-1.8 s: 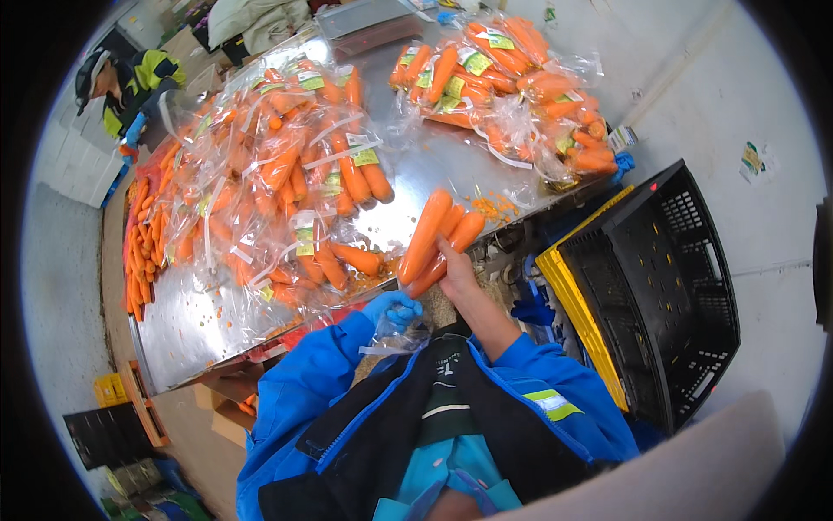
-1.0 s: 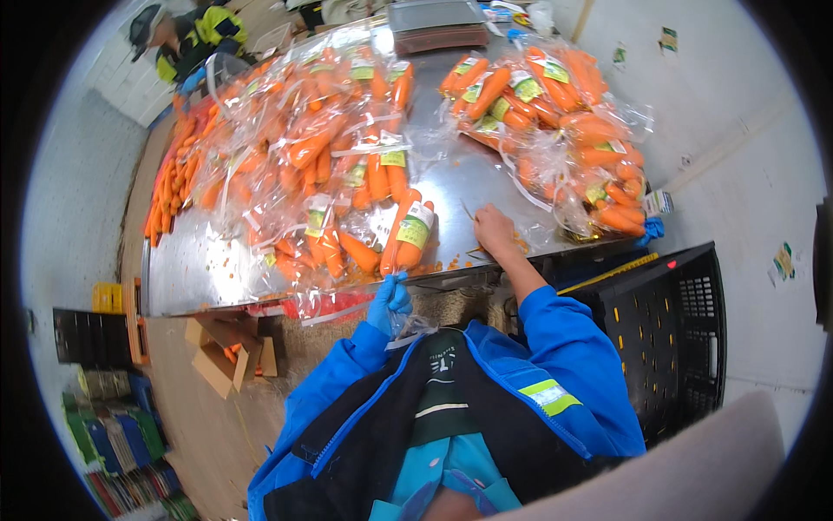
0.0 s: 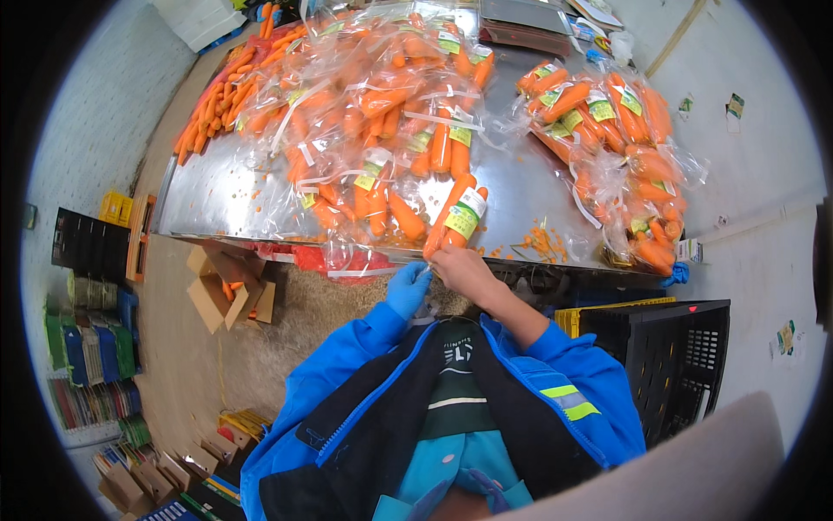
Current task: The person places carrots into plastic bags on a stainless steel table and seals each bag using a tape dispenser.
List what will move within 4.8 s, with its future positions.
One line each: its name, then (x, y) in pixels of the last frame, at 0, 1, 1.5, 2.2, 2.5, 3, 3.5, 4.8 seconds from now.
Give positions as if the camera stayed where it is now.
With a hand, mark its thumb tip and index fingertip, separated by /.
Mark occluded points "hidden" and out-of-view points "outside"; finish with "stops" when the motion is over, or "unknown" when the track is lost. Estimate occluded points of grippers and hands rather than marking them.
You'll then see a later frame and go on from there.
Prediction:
clear bag of carrots: (456, 219) (473, 228) (483, 230) (487, 236) (486, 236) (489, 236) (541, 191) (525, 168)
clear bag of carrots: (450, 146) (450, 146) (450, 146) (450, 146) (450, 146) (450, 146) (450, 146) (472, 142)
gold twist tie: (431, 262) (454, 269) (464, 275) (469, 274) (480, 277) (474, 276) (539, 228) hidden
left hand: (429, 273)/(429, 267) (446, 262)/(441, 273) (462, 270)/(465, 276) (463, 267)/(465, 269) (466, 270)/(468, 272) (470, 272)/(473, 275) (498, 255)/(505, 250) (475, 131)/(476, 115)
right hand: (438, 267)/(440, 263) (459, 277)/(463, 275) (471, 276)/(468, 284) (467, 282)/(475, 286) (470, 279)/(473, 286) (474, 279)/(472, 289) (551, 210)/(541, 204) (472, 87)/(472, 95)

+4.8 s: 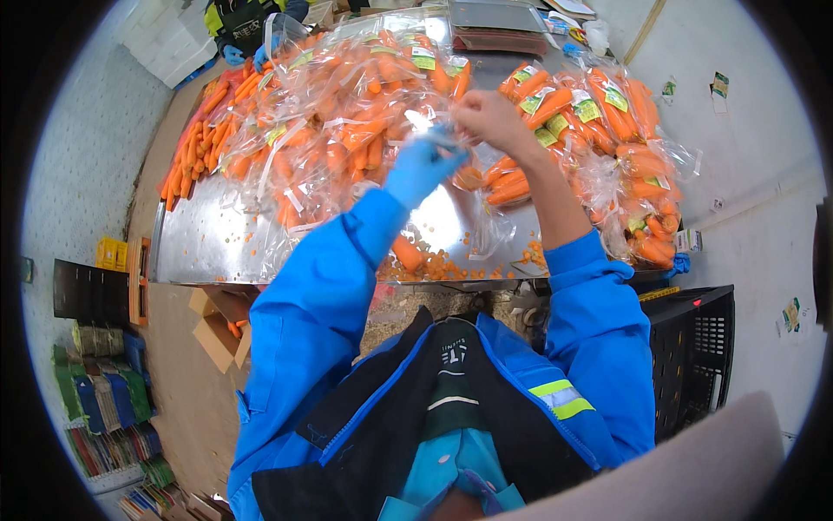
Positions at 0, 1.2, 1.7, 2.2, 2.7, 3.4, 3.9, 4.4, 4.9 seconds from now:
clear bag of carrots: (461, 167) (488, 255) (474, 238) (446, 242) (432, 245) (432, 237) (439, 248) (441, 246) (448, 251)
gold twist tie: hidden hidden hidden hidden (525, 230) (397, 281) (437, 300) (440, 295) (448, 299)
left hand: (463, 158)/(463, 141) (483, 285)/(499, 290) (438, 272)/(425, 272) (424, 280)/(444, 291) (422, 296)/(431, 298) (419, 297)/(414, 291) (434, 303)/(440, 301) (428, 282)/(435, 291) (444, 286)/(449, 291)
right hand: (455, 112)/(456, 119) (491, 265)/(463, 257) (493, 235)/(481, 231) (540, 248)/(544, 250) (537, 242)/(542, 242) (420, 288)/(418, 285) (441, 300)/(442, 304) (444, 301)/(445, 306) (454, 307)/(462, 306)

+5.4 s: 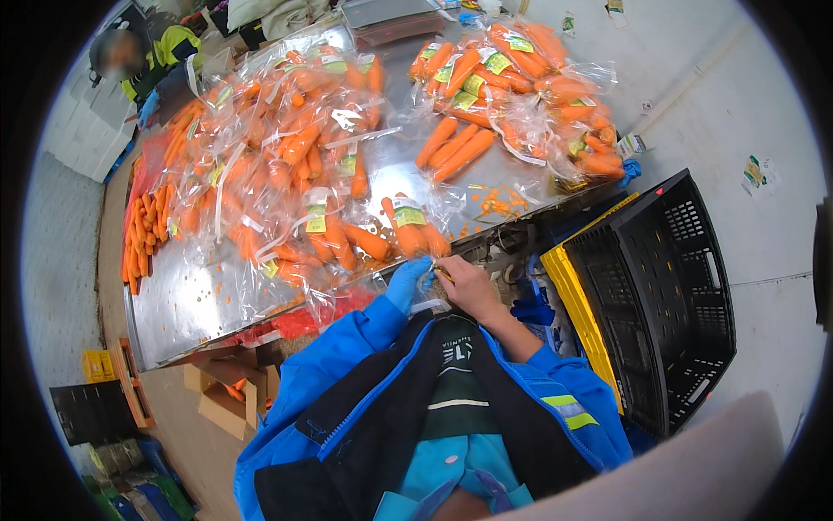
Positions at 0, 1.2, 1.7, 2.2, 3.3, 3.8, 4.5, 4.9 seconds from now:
clear bag of carrots: (414, 227) (446, 167) (474, 108) stops
clear bag of carrots: (336, 81) (336, 81) (342, 73) (413, 138) (412, 210) (401, 220) stops
gold twist tie: hidden hidden hidden hidden (485, 202) (381, 271) (412, 267) (416, 265)
left hand: (425, 259)/(431, 261) (462, 235)/(469, 225) (413, 216)/(420, 218) (401, 144)/(435, 145) (400, 254)/(415, 260) (404, 279)/(390, 276) (408, 275)/(407, 270) (404, 262)/(410, 266)
right hand: (442, 271)/(443, 261) (481, 166)/(472, 157) (360, 116)/(359, 123) (447, 199)/(440, 210) (492, 188)/(493, 185) (399, 267)/(401, 263) (417, 272)/(419, 278) (424, 266)/(423, 266)

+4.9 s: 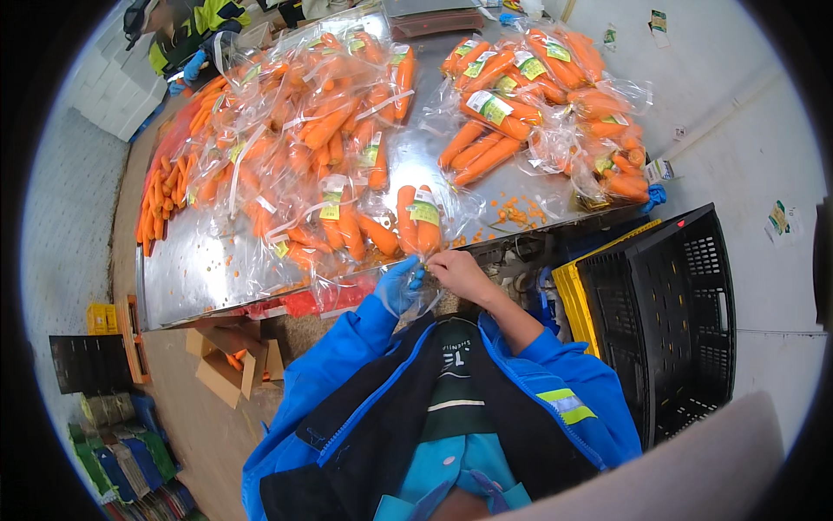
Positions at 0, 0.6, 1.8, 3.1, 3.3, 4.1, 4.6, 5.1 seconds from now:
clear bag of carrots: (418, 219) (423, 223) (436, 211) (490, 81) stops
clear bag of carrots: hidden hidden hidden (433, 135) (437, 163) (407, 211) (416, 218) (417, 219)
gold twist tie: hidden hidden hidden hidden hidden (494, 221) (439, 198) (498, 201)
left hand: (413, 259)/(419, 264) (427, 259)/(431, 262) (458, 240)/(464, 245) (414, 117)/(447, 111) (428, 219)/(454, 228) (391, 251)/(410, 251) (408, 266)/(415, 270) (408, 267)/(414, 269)
right hand: (432, 267)/(432, 266) (433, 269)/(439, 271) (465, 209)/(444, 212) (459, 149)/(426, 164) (456, 164)/(422, 167) (506, 215)/(505, 214) (453, 204)/(451, 199) (511, 200)/(511, 199)

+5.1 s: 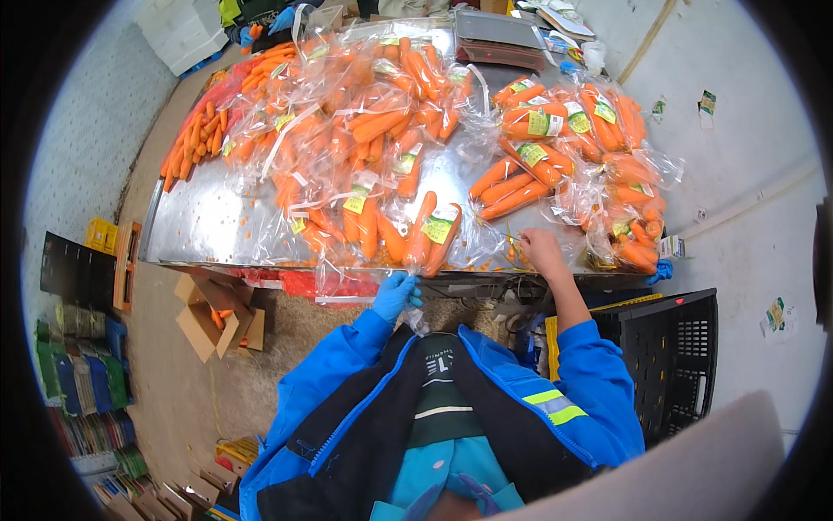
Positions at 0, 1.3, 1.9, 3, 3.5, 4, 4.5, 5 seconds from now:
clear bag of carrots: (432, 234) (437, 233) (439, 234) (444, 239) (445, 241) (525, 179) (583, 128) (576, 121)
gold twist tie: (513, 238) (425, 283) (428, 280) (451, 281) (454, 284) hidden hidden hidden
left hand: (411, 277)/(416, 281) (418, 280)/(425, 281) (414, 266)/(421, 269) (442, 274)/(444, 277) (443, 280)/(446, 282) (471, 269)/(482, 268) (451, 213)/(456, 215) (446, 113)/(446, 100)
right hand: (525, 240)/(525, 239) (425, 284)/(426, 289) (435, 283)/(431, 289) (449, 285)/(451, 286) (448, 283)/(456, 284) (540, 192)/(520, 184) (473, 145)/(480, 115) (552, 151)/(555, 149)

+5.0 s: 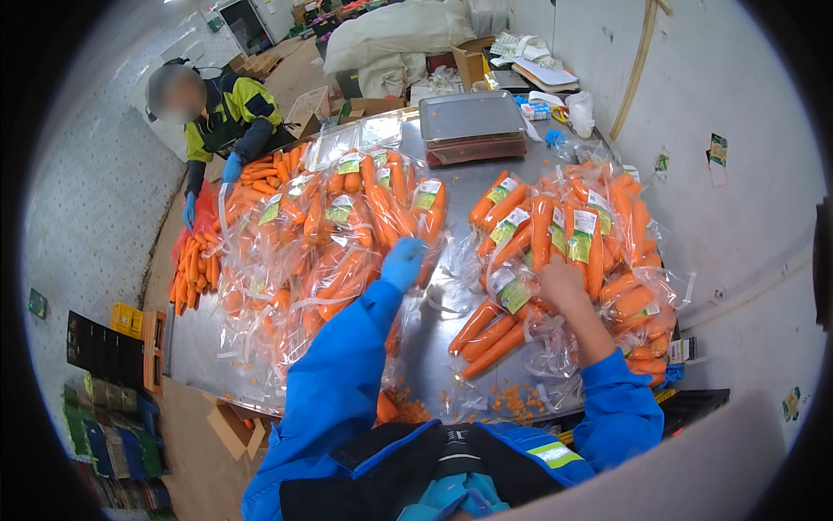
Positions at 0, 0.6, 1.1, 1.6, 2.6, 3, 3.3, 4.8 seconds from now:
clear bag of carrots: (389, 215) (399, 302) (407, 375) (439, 387) (406, 392) (402, 389) (408, 399) (425, 407)
gold twist tie: hidden hidden hidden hidden (407, 402) (407, 420) (407, 435) (428, 448)
left hand: (422, 253)/(421, 237) (351, 338)/(378, 335) (407, 385)/(427, 398) (407, 415)/(403, 408) (393, 430)/(396, 432) (393, 431)/(391, 425) (401, 432)/(407, 432) (421, 429)/(422, 429)
right hand: (543, 283)/(547, 275) (403, 322)/(398, 306) (441, 432)/(423, 435) (434, 387)/(433, 376) (421, 409)/(418, 406) (388, 429)/(385, 426) (410, 440)/(414, 443) (429, 451)/(434, 447)

